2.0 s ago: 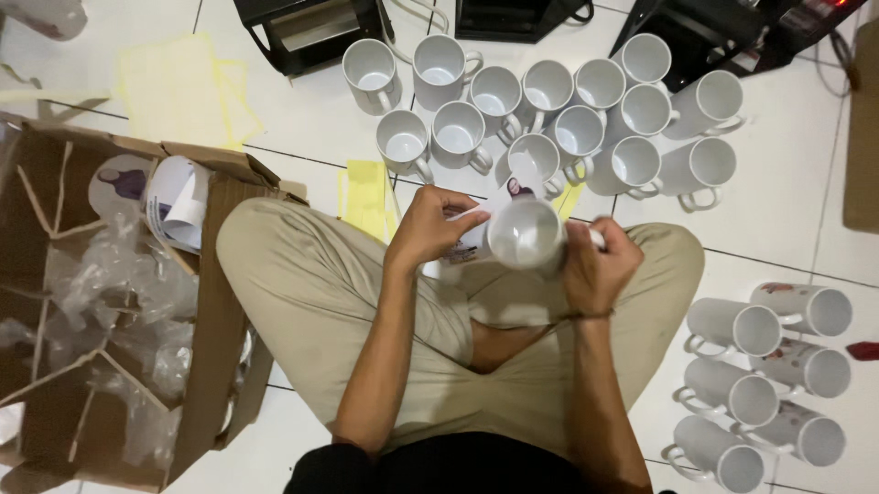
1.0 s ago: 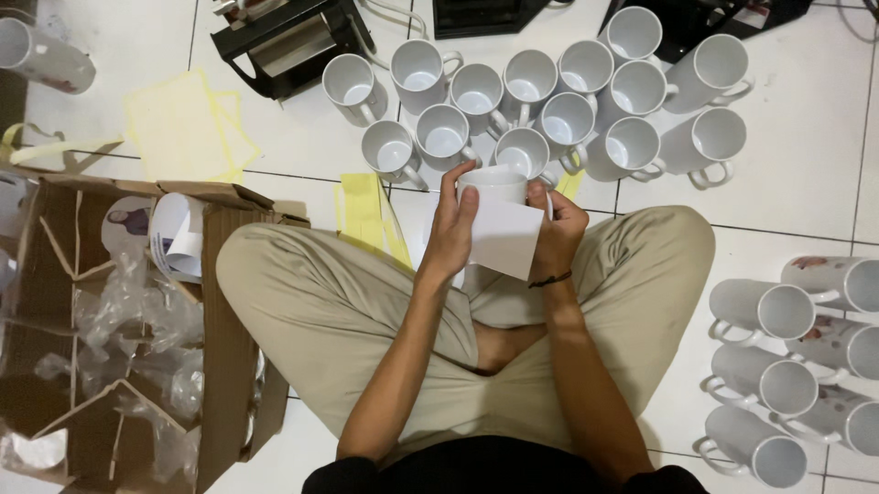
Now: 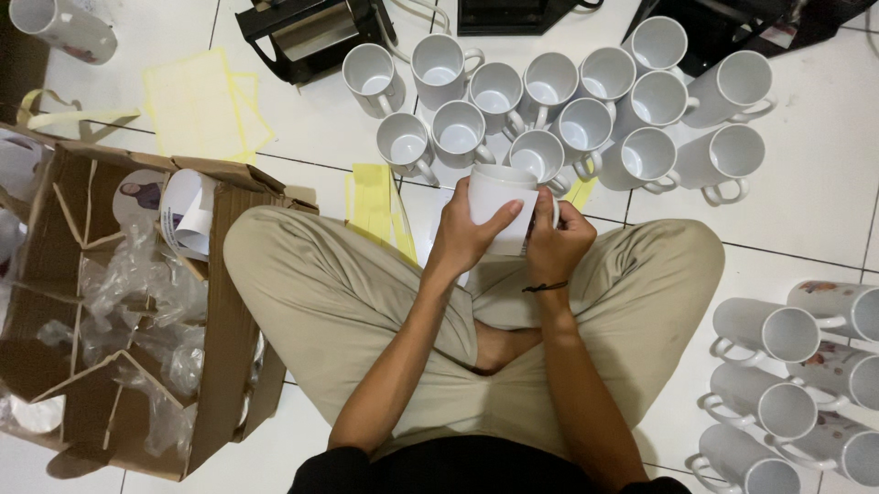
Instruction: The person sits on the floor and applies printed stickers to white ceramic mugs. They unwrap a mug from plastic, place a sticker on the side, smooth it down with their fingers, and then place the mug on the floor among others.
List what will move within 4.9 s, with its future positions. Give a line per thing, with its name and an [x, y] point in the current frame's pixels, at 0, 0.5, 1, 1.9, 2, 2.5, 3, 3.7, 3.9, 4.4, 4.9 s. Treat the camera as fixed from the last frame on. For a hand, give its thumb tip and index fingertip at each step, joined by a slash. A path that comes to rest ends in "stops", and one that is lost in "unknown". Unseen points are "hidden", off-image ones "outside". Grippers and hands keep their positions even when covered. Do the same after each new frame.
white ceramic mug: [503, 206] [497, 206] [498, 207] [452, 215] [455, 215] [466, 216] [462, 220] [466, 222] [471, 219] [470, 219] [479, 220]
printed white paper wrap: [500, 215] [494, 213] [494, 213] [439, 223] [442, 222] [452, 224] [448, 227] [453, 232] [456, 228] [455, 226] [463, 230]
left hand: [524, 213]/[487, 190] [519, 207]/[484, 192] [520, 214]/[491, 197] [467, 219]/[450, 195] [468, 218]/[458, 201] [481, 233]/[469, 203] [483, 235]/[465, 197] [470, 236]/[463, 198] [475, 233]/[463, 200] [465, 226]/[463, 202] [475, 230]/[473, 200]
right hand: [545, 203]/[537, 229] [537, 200]/[532, 227] [537, 196]/[527, 227] [467, 250]/[487, 203] [468, 249]/[492, 203] [476, 254]/[504, 208] [479, 262]/[494, 220] [475, 259]/[502, 213] [470, 259]/[506, 213] [468, 257]/[508, 212] [482, 257]/[518, 212]

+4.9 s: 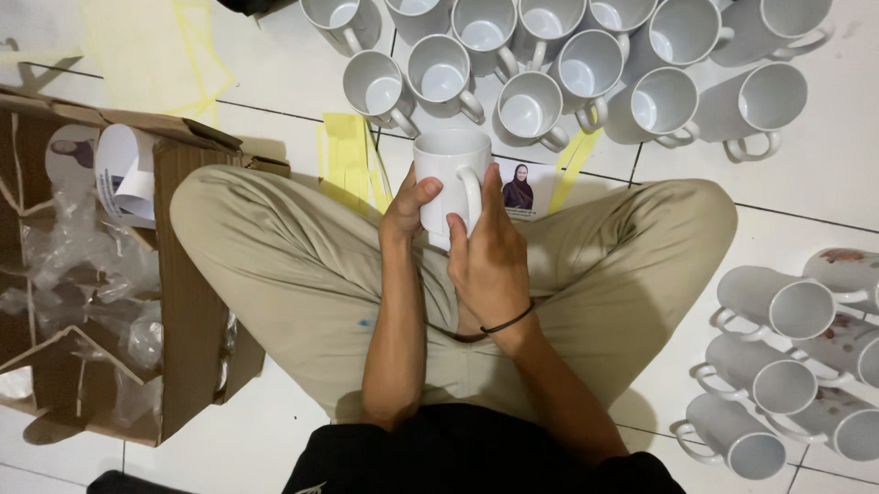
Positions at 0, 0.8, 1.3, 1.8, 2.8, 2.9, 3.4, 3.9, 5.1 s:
printed white paper wrap: [434, 189] [427, 188] [425, 185] [447, 175] [425, 196] [425, 196] [424, 191] [421, 203] [424, 191]
left hand: [451, 189]/[453, 153] [443, 178]/[448, 147] [444, 171]/[447, 147] [465, 177]/[461, 156] [440, 205]/[464, 166] [439, 206]/[463, 170] [439, 194]/[460, 165] [440, 191]/[463, 171] [435, 175]/[460, 171]
right hand: [452, 223]/[493, 171] [454, 247]/[482, 172] [471, 241]/[480, 169] [452, 207]/[497, 161] [452, 240]/[486, 185] [451, 241]/[484, 186] [444, 237]/[476, 188] [441, 241]/[470, 193] [485, 254]/[478, 193]

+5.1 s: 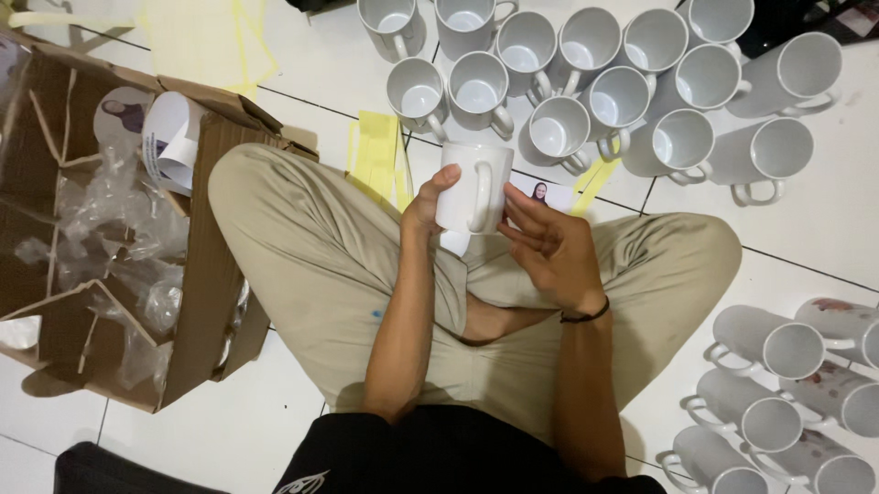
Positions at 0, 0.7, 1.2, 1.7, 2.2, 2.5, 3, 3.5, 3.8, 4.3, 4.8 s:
white ceramic mug: [474, 188] [490, 177] [486, 171] [471, 170] [474, 174] [476, 175] [479, 178] [488, 188] [487, 188] [497, 190] [476, 185]
printed white paper wrap: [453, 191] [481, 178] [481, 177] [466, 176] [468, 178] [470, 178] [472, 181] [483, 191] [483, 189] [491, 193] [462, 186]
left hand: [463, 178]/[485, 178] [499, 193]/[497, 188] [500, 201]/[492, 182] [492, 192]/[485, 167] [499, 194]/[491, 171] [502, 194]/[490, 174] [500, 196]/[494, 177] [511, 211]/[503, 185] [511, 209]/[505, 184] [522, 215]/[512, 189] [489, 192]/[485, 161]
right hand: [508, 255]/[510, 196] [492, 205]/[521, 175] [499, 203]/[517, 176] [501, 205]/[501, 188] [516, 196]/[514, 188] [516, 195]/[515, 190] [519, 193]/[514, 197] [530, 182]/[525, 191] [528, 181]/[524, 193] [533, 181]/[534, 200] [486, 216]/[516, 180]

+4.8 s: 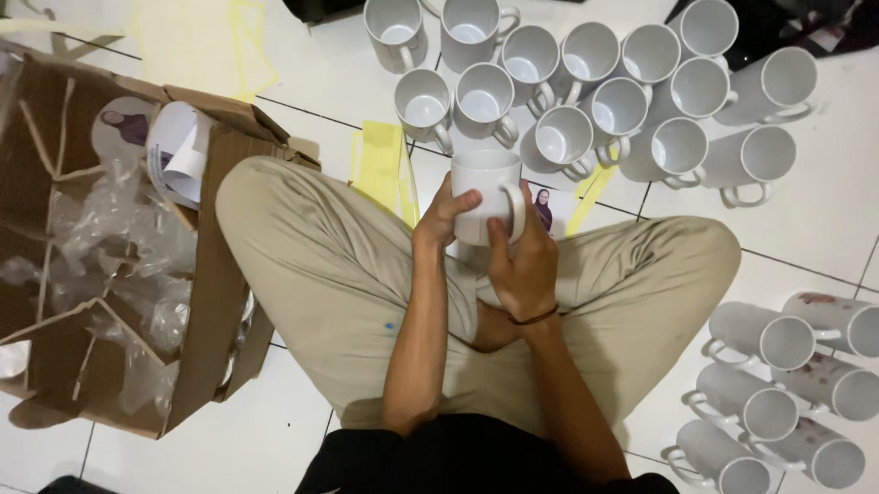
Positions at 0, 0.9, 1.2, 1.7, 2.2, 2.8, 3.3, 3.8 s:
left hand: [498, 202]/[489, 172] [493, 195]/[485, 176] [492, 206]/[489, 175] [495, 208]/[490, 170] [494, 212]/[496, 172] [511, 210]/[493, 159] [489, 199]/[486, 163] [516, 210]/[507, 171]
right hand: [501, 225]/[528, 189] [503, 220]/[539, 176] [503, 232]/[544, 187] [497, 231]/[533, 185] [500, 229]/[524, 186] [508, 228]/[529, 179] [485, 247]/[525, 187] [504, 231]/[531, 195]

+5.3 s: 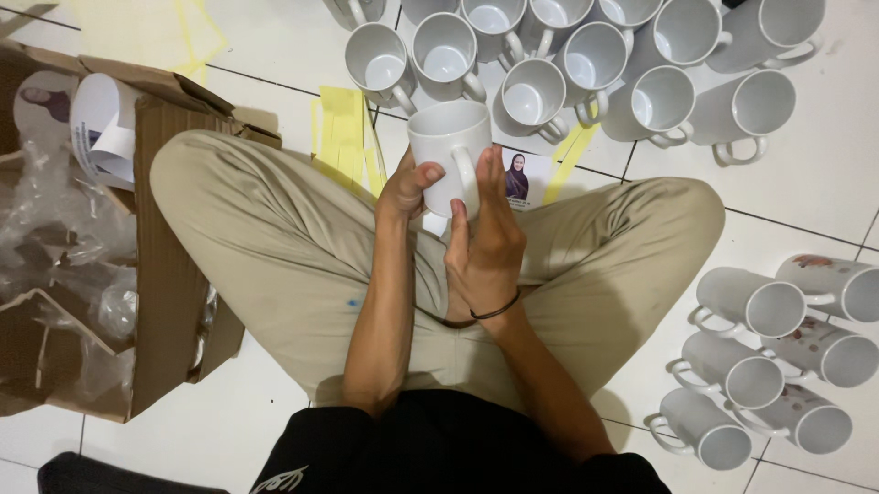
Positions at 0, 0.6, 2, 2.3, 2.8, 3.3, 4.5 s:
white ceramic mug: [452, 156] [455, 154] [453, 138] [424, 118] [400, 100] [410, 100] [411, 104]
printed white paper wrap: [433, 165] [435, 162] [448, 147] [422, 135] [400, 116] [409, 115] [411, 119]
left hand: [452, 180]/[458, 134] [463, 177]/[458, 124] [482, 168]/[462, 137] [435, 165]/[421, 129] [409, 131]/[412, 101] [418, 128]/[424, 112] [419, 132]/[427, 114]
right hand: [461, 209]/[485, 167] [452, 207]/[488, 165] [538, 170]/[522, 144] [428, 147]/[425, 117] [354, 171]/[343, 134] [345, 176]/[338, 140] [355, 157]/[350, 153]

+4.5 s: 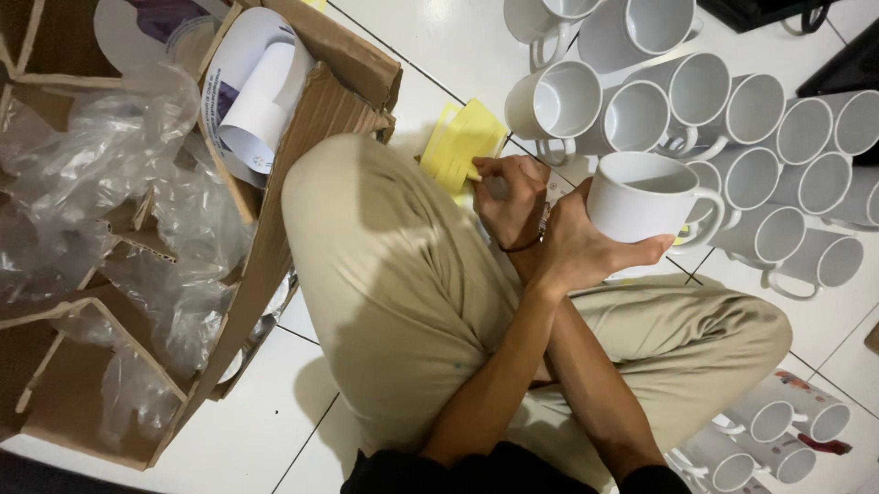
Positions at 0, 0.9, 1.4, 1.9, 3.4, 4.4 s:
white ceramic mug: [643, 203] [643, 203] [651, 208] [655, 210] [609, 187] [613, 194]
printed white paper wrap: [635, 217] [635, 216] [644, 221] [647, 224] [608, 213] [611, 218]
small adhesive strip: [474, 172] [477, 201] [479, 218] [490, 207] [701, 232] [704, 232]
left hand: [675, 257]/[633, 206] [674, 258]/[634, 208] [681, 264]/[641, 213] [685, 273]/[646, 210] [658, 254]/[580, 180] [644, 260]/[583, 181]
right hand: [476, 185]/[482, 184] [466, 203]/[468, 189] [491, 177]/[487, 186] [479, 221]/[484, 216] [684, 245]/[760, 232] [692, 241]/[755, 204]

